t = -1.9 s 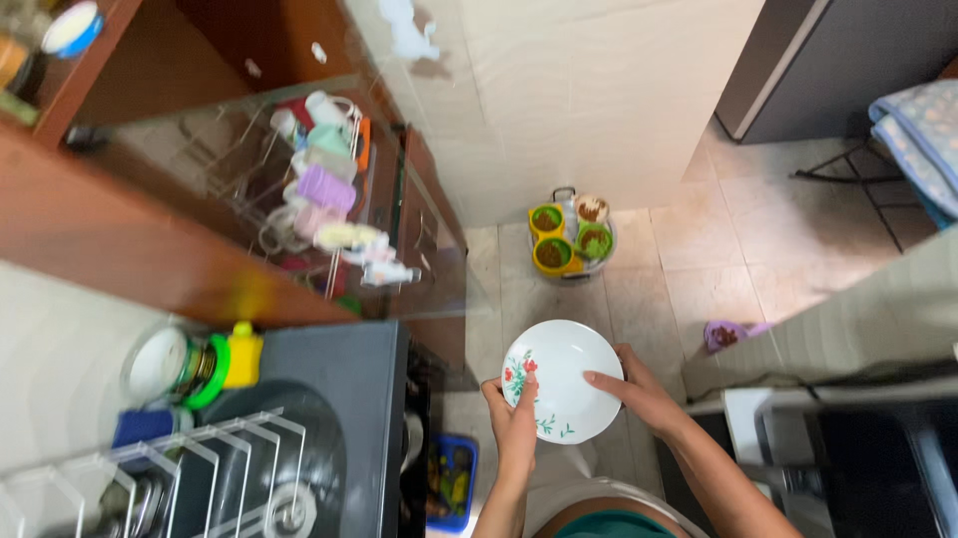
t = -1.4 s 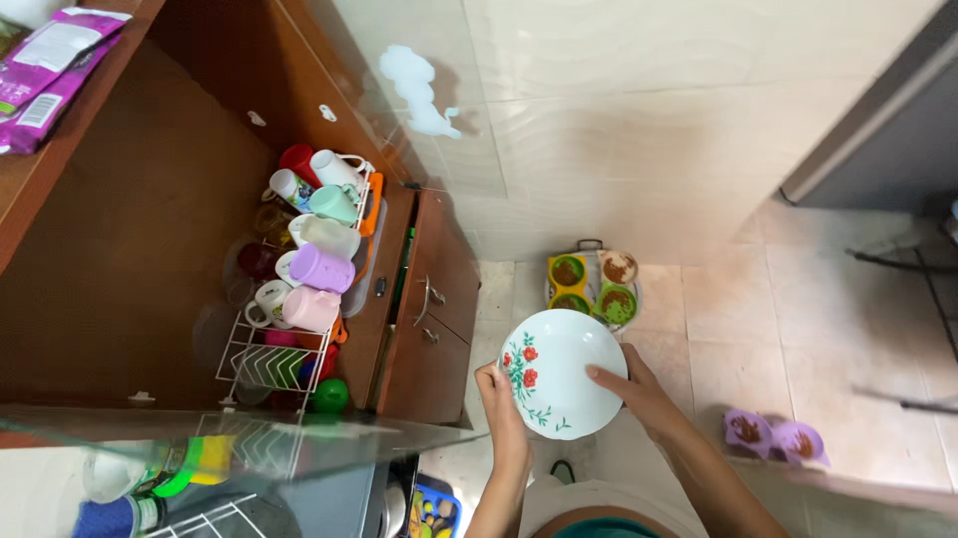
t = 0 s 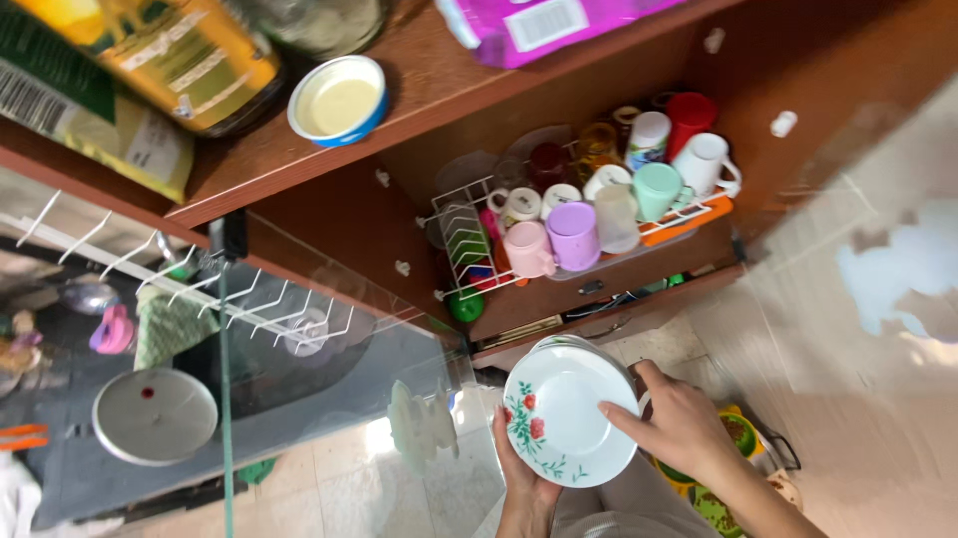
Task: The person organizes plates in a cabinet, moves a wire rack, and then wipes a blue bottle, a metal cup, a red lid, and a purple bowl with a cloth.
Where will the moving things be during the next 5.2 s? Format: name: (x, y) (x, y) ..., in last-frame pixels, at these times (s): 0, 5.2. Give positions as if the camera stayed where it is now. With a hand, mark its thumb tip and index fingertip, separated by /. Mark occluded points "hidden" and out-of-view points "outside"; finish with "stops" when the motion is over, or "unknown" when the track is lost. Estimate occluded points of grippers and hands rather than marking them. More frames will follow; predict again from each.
round white plate with red flowers: (570, 415) (440, 196)
right hand: (604, 409)/(636, 382) (441, 136)/(449, 142)

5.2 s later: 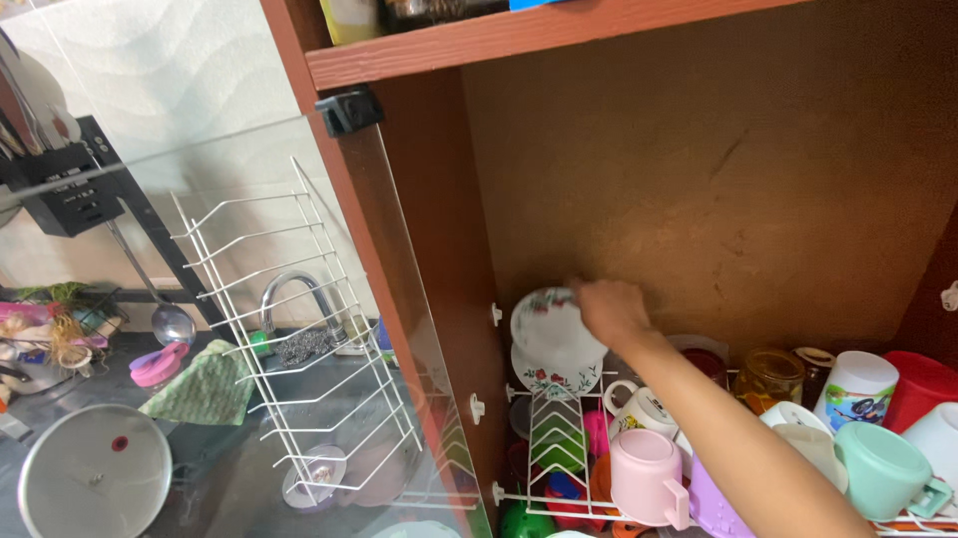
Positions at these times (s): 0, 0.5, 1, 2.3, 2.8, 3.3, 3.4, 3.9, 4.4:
round white plate with red flowers: (555, 324) (555, 358) (549, 349) stops
round white plate with red flowers: hidden hidden hidden (556, 351) (558, 373) (554, 381) (555, 382) (545, 384) (545, 384)
right hand: (583, 301)/(589, 312) (564, 334)/(576, 345) (558, 453)/(565, 455) (584, 332)/(578, 316) (568, 344)/(566, 338) (588, 361)/(592, 361) (588, 369)/(593, 362) (578, 482)/(585, 470) (585, 512)/(578, 489)

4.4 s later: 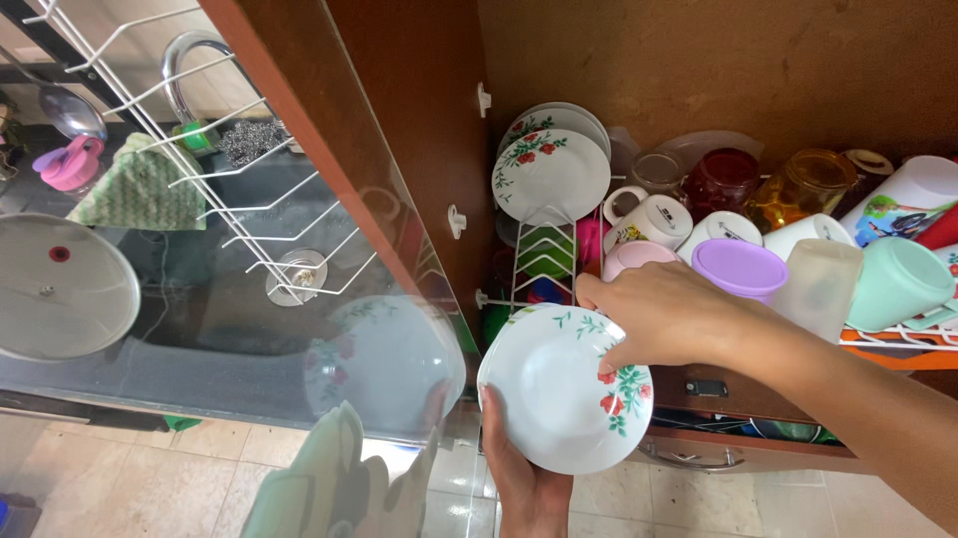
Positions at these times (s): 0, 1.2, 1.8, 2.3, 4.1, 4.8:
round white plate with red flowers: (566, 389) (544, 185) (542, 198) (541, 175) stops
squarish saucer with blue flowers and green stripe: hidden hidden hidden (560, 376) (557, 167) outside
right hand: (573, 305)/(568, 283) (579, 156)/(552, 138) (559, 196)/(566, 156) (546, 325)/(559, 285) (578, 179)/(551, 158) (583, 272)/(608, 295)

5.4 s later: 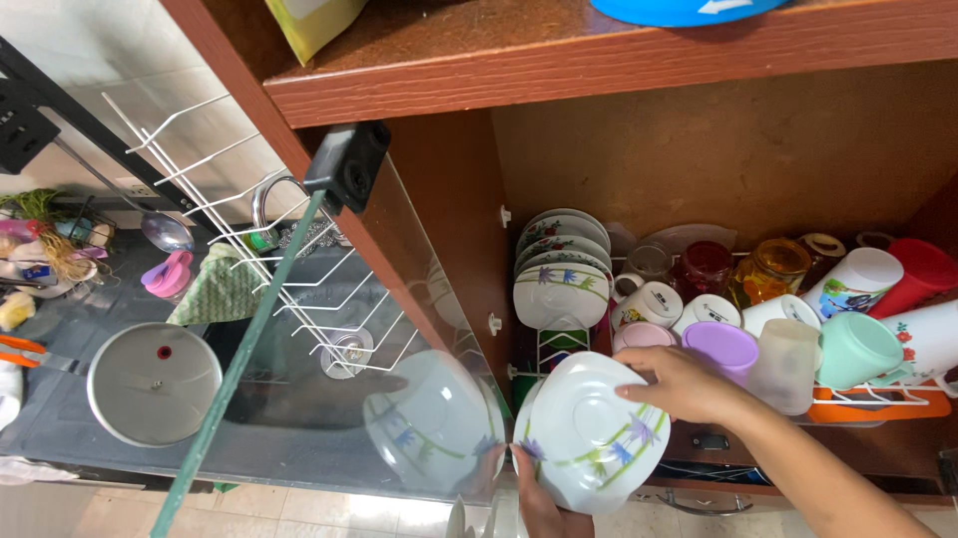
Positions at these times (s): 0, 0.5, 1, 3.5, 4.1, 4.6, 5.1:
squarish saucer with blue flowers and green stripe: (599, 430) (560, 290) (554, 310) (554, 313) (554, 313) hidden hidden
squarish saucer with blue flowers and green stripe: (530, 436) (559, 454) (589, 471) (553, 329) stops
glass cabinet door with cow sticker: (352, 381) (352, 381) (352, 381) (352, 381) (489, 431) (582, 355) (628, 331)
right hand: (620, 396)/(608, 377) (587, 281)/(581, 268) (555, 291)/(567, 280) outside/(610, 494) outside outside outside

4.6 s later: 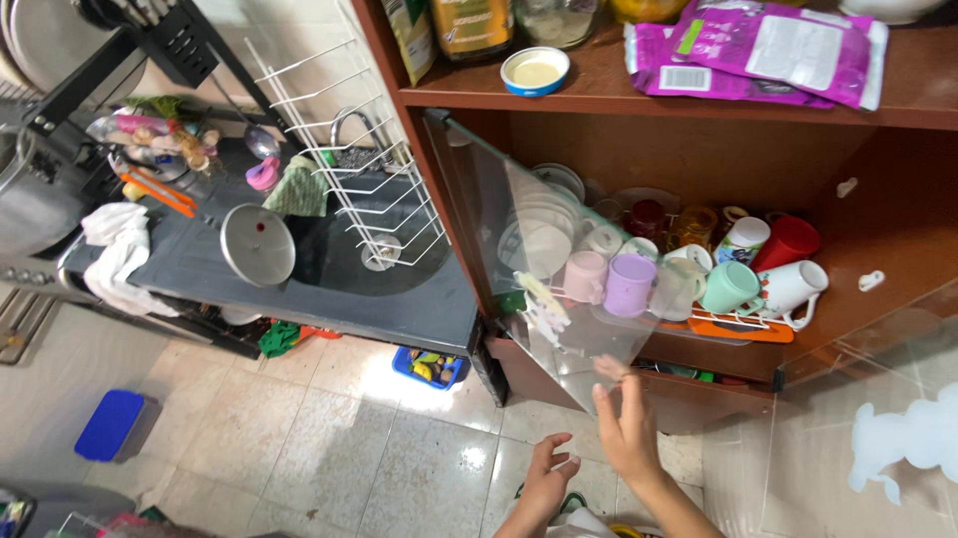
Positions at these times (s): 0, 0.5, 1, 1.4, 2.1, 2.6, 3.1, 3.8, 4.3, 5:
white wire plate rack: (356, 161) (356, 161) (356, 161) (356, 161) (345, 157) (336, 141) (310, 117) (311, 322) (457, 414) (730, 513)
glass cabinet door with cow sticker: (546, 262) (597, 265) (597, 265) (597, 265) (597, 265) (597, 265) (597, 265) (597, 265) (597, 265) (525, 244)
left hand: (575, 459)/(570, 436) (492, 446)/(489, 433) (310, 439)/(312, 430) (236, 335)/(242, 327) (300, 175)/(314, 187) (301, 167)/(316, 166) (266, 161)/(273, 151) (282, 358)/(305, 349) (402, 436)/(432, 419) (621, 428)/(621, 392)
right hand: (598, 388)/(601, 361) (530, 415)/(536, 391) (340, 377)/(331, 344) (287, 298)/(293, 270) (383, 144)/(405, 145) (379, 145)/(389, 139) (365, 147)/(387, 129) (376, 353)/(404, 330) (546, 421)/(539, 448) outside

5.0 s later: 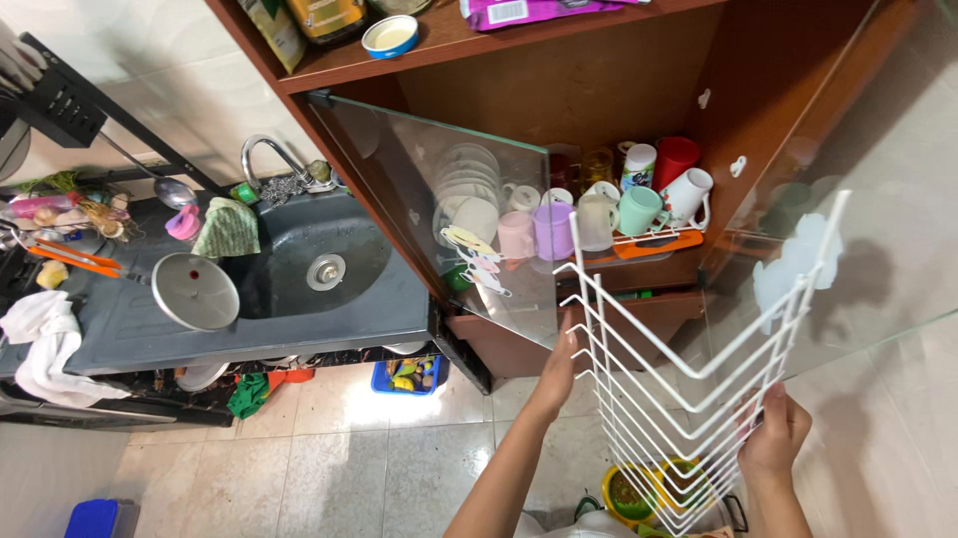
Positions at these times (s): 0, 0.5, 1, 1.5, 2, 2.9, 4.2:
white wire plate rack: (681, 381) (661, 375) (594, 363) (566, 373) (564, 373) (536, 234) (579, 152)
glass cabinet door with cow sticker: (457, 217) (437, 239) (385, 264) (318, 271) stops
left hand: (571, 335)/(568, 312) (542, 360)/(537, 334) (457, 404)/(469, 392) (394, 409)/(400, 394) (508, 368)/(475, 333) (468, 311)/(454, 356) (469, 128)/(444, 128)
right hand: (776, 385)/(753, 423) (755, 376)/(742, 410) (682, 348)/(678, 382) (640, 339)/(644, 370) (592, 331)/(591, 348) (672, 281)/(675, 271) (612, 191)/(625, 173)

